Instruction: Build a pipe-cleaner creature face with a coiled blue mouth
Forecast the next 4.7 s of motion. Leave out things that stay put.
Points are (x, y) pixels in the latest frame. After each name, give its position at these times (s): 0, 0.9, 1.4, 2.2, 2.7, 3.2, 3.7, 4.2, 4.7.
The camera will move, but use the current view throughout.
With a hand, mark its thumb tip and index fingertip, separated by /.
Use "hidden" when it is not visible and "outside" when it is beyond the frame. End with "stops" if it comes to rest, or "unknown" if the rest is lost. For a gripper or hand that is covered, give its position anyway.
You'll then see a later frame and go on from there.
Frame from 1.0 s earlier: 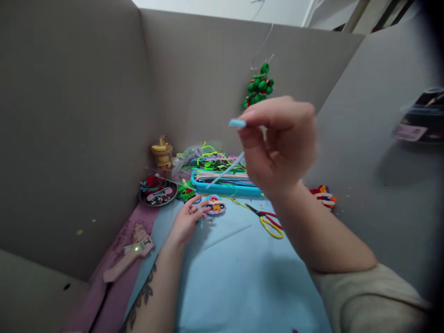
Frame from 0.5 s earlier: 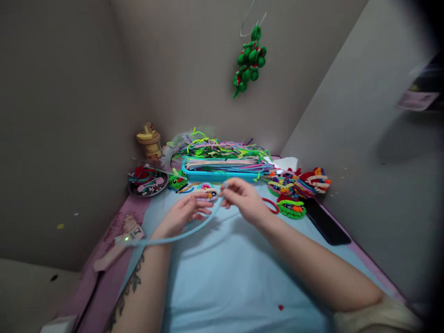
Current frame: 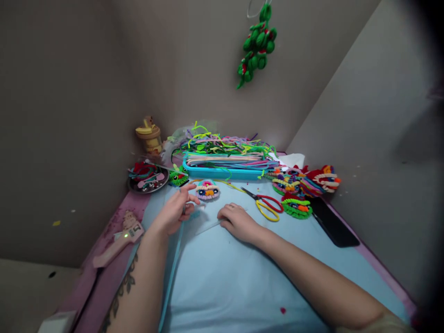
light blue pipe cleaner: (178, 246) (206, 236) (205, 245) (220, 243) (214, 246) (229, 211) (230, 213) (226, 209) (220, 242)
thin translucent stick: (212, 227) (218, 208) (220, 209) (218, 210) (220, 210) stops
left hand: (190, 186)/(198, 186) (226, 212)/(230, 210) (225, 216)/(230, 219) (232, 210)/(231, 211) (227, 211)/(229, 215) (224, 212)/(227, 211) (222, 212)/(229, 212) (229, 214)/(230, 214) (233, 216)/(233, 214)
right hand: (222, 221)/(218, 220) (235, 210)/(231, 207) (236, 208)/(230, 205) (239, 212)/(228, 208) (231, 211)/(231, 211) (232, 211)/(232, 210) (233, 211)/(231, 213) (233, 209)/(233, 209) (236, 209)/(233, 209)

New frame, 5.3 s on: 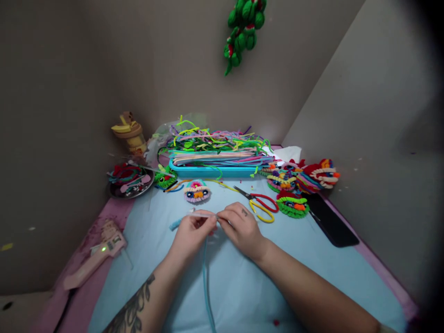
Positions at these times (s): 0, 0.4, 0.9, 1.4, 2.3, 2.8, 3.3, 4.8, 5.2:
light blue pipe cleaner: (205, 257) (202, 257) (202, 256) (197, 262) (208, 253) (196, 265) (197, 264) (198, 266) (211, 217)

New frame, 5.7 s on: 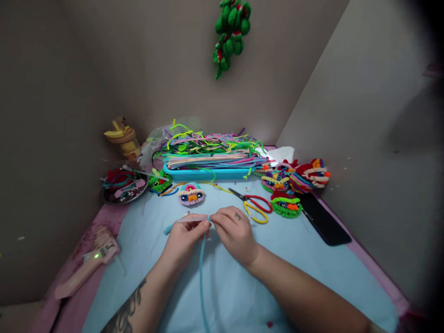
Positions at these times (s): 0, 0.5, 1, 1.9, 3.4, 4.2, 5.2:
light blue pipe cleaner: (203, 250) (197, 252) (185, 265) (190, 259) (193, 255) (188, 264) (193, 257)

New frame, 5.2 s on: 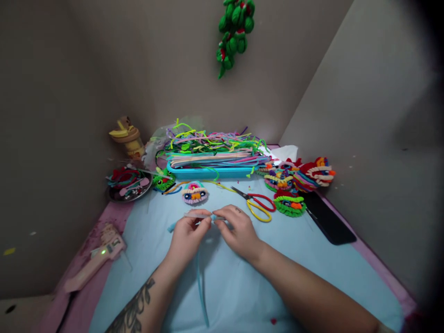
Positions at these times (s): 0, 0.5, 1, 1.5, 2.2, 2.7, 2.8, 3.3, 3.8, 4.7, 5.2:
light blue pipe cleaner: (198, 253) (199, 250) (203, 245) (203, 245) (200, 249) (199, 247) (199, 246) (204, 239) (205, 242) (205, 239) (200, 242)

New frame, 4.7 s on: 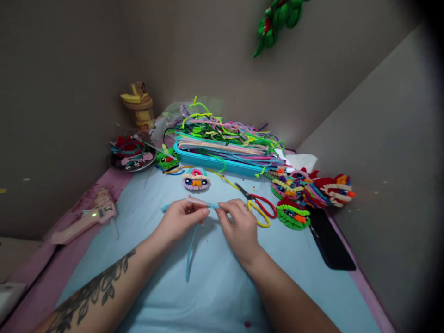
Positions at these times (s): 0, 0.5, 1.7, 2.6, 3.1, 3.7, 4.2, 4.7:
light blue pipe cleaner: (196, 228) (191, 229) (206, 210) (210, 206) stops
left hand: (211, 211)/(209, 208) (208, 207)/(208, 207) (210, 212)/(207, 210) (210, 211)/(210, 212) (206, 204)/(204, 210) (206, 207)/(208, 206) (207, 208)/(207, 210) (204, 206)/(205, 203)

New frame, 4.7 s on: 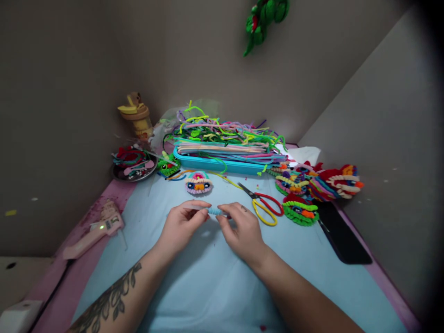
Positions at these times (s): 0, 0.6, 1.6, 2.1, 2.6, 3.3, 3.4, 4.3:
right hand: (221, 217)/(217, 211) (221, 216)/(218, 218) (224, 211)/(220, 215) (222, 213)/(218, 212) (224, 212)/(217, 211) (223, 213)/(219, 210) (222, 215)/(218, 208) (226, 209)/(222, 212)

